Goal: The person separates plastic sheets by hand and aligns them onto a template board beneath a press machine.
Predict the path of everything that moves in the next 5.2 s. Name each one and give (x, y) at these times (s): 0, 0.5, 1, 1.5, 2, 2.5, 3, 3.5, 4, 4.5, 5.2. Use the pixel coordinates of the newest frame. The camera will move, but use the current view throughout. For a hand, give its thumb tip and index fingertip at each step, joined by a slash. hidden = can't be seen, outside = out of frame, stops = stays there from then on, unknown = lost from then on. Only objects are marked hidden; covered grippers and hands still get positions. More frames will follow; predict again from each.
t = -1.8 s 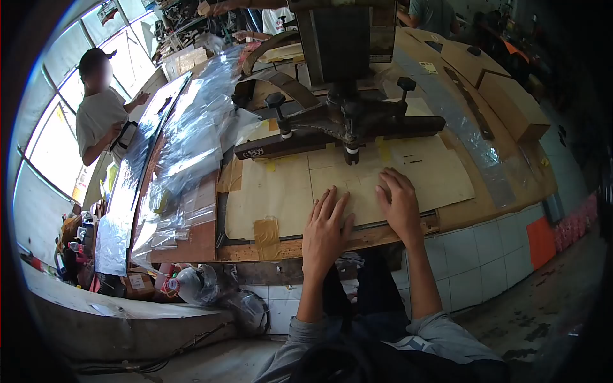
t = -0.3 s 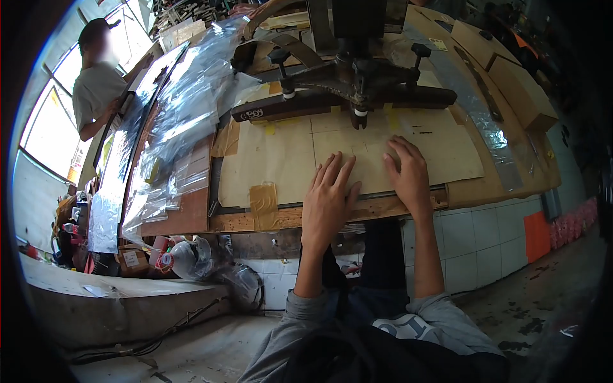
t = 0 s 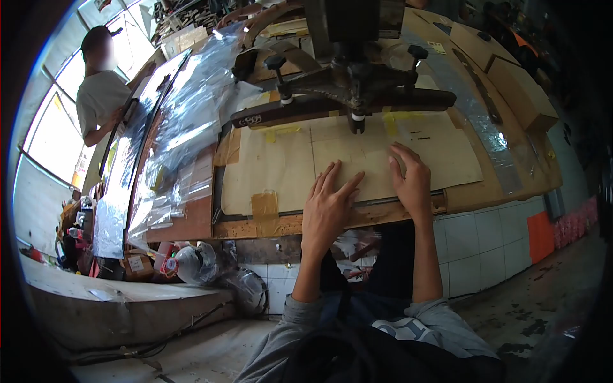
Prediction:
clear plastic sheet: (370, 174) (371, 174) (371, 189) (376, 165) (375, 139) (363, 138) (359, 142) (353, 163) (362, 194) (369, 188) (370, 190)
left hand: (354, 190)/(361, 170) (338, 192)/(352, 176) (346, 253)/(357, 236) (336, 242)/(354, 226) (333, 218)/(347, 204) (321, 231)/(334, 215) (329, 238)/(340, 219) (329, 231)/(341, 215) (337, 249)/(346, 235) unknown
right hand: (392, 158)/(395, 146) (402, 154)/(403, 145) (395, 165)/(396, 148) (415, 127)/(414, 132) (440, 74)/(441, 90) (432, 66)/(433, 84) (430, 66)/(429, 80) (401, 96)/(403, 106) (396, 150)/(401, 154) stops

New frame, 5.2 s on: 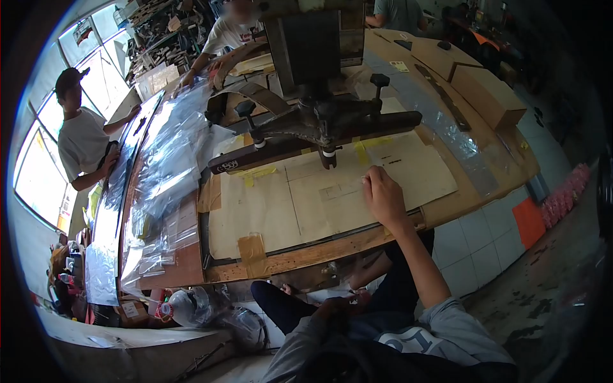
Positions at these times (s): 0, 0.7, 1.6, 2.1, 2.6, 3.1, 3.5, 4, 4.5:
clear plastic sheet: (350, 220) (354, 221) (345, 211) (346, 220) (343, 227) (348, 230) (349, 219) (349, 220) (350, 239)
right hand: (366, 180)/(371, 179) (365, 184)/(370, 182) (367, 189)/(371, 186) (368, 185)/(372, 183) (368, 183)/(371, 182) (374, 180)/(378, 179) (375, 181)/(378, 181) (373, 189)/(376, 187) (376, 218)/(375, 210)

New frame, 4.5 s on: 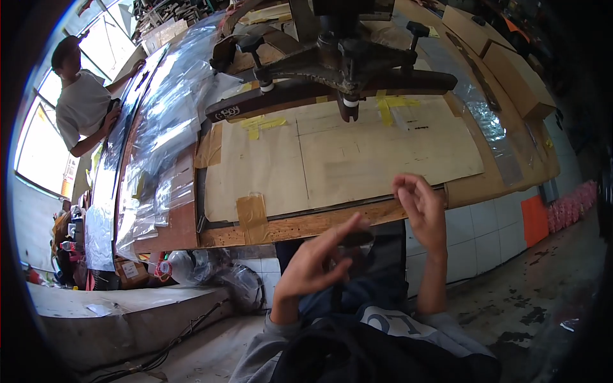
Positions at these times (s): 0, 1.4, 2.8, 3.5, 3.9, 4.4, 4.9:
clear plastic sheet: (366, 211) (382, 221) (379, 224) (304, 254) (250, 295) (344, 271) (324, 267)
left hand: (343, 262)/(356, 212) (350, 215)/(297, 162) (338, 212)/(341, 205) (244, 236)/(242, 227) (119, 301)/(118, 300) (158, 277)/(163, 284) (141, 311)/(150, 316)
right hand: (398, 190)/(396, 180) (423, 222)/(441, 201) (421, 228)/(439, 208) (339, 273)/(335, 255) (346, 254)/(344, 252) (509, 231)/(510, 227) (378, 231)/(380, 228)

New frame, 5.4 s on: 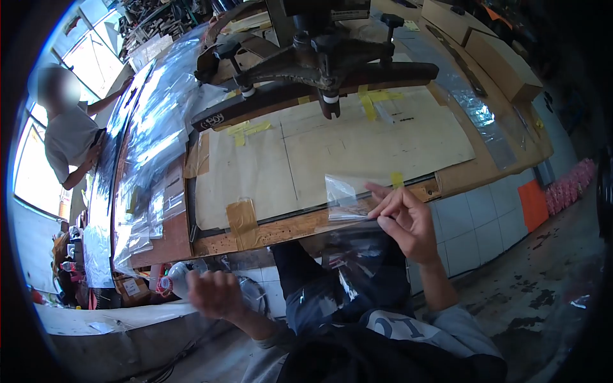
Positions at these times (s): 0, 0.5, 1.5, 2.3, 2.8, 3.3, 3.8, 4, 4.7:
clear plastic sheet: (330, 254) (317, 273) (312, 286) (359, 249) (360, 244) (341, 211) (341, 213) (345, 220) (343, 214)
left hand: (181, 280)/(196, 288) (291, 256)/(310, 260) (273, 262)/(294, 264) (354, 264)/(353, 215) (362, 275)/(369, 240) (322, 215)/(317, 177) (333, 203)/(329, 179) (333, 202)/(331, 183) (334, 202)/(332, 185)
right hand: (381, 222)/(389, 224) (375, 247)/(365, 246) (385, 132)/(367, 112) (402, 199)/(375, 190) (381, 190)/(387, 161) (366, 154)/(368, 135) (364, 140)/(368, 124) (365, 140)/(368, 123) (362, 149)/(371, 127)

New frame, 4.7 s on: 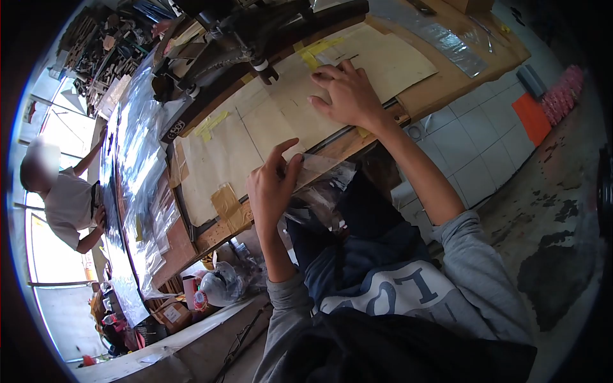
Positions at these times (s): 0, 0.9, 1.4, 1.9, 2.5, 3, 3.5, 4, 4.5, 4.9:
clear plastic sheet: (316, 168) (315, 163) (316, 161) (311, 152) (306, 152) (312, 154) stops
right hand: (314, 101)/(317, 78) (314, 99)/(319, 80) (317, 99)/(318, 84) (320, 99)/(314, 81) (315, 102)/(309, 77) (313, 106)/(307, 82) stops

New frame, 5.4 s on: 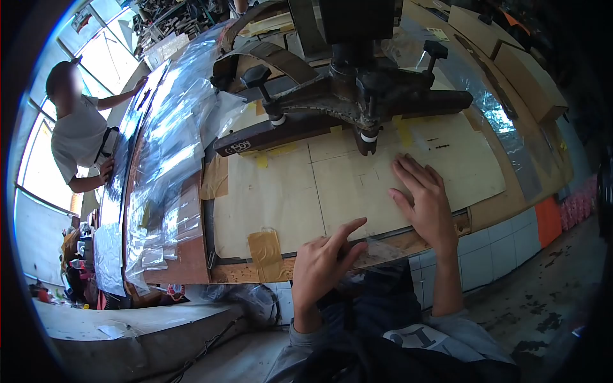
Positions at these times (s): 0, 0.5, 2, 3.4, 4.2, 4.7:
clear plastic sheet: (379, 241) (381, 242) (379, 240) (370, 249) (379, 243) (374, 249)

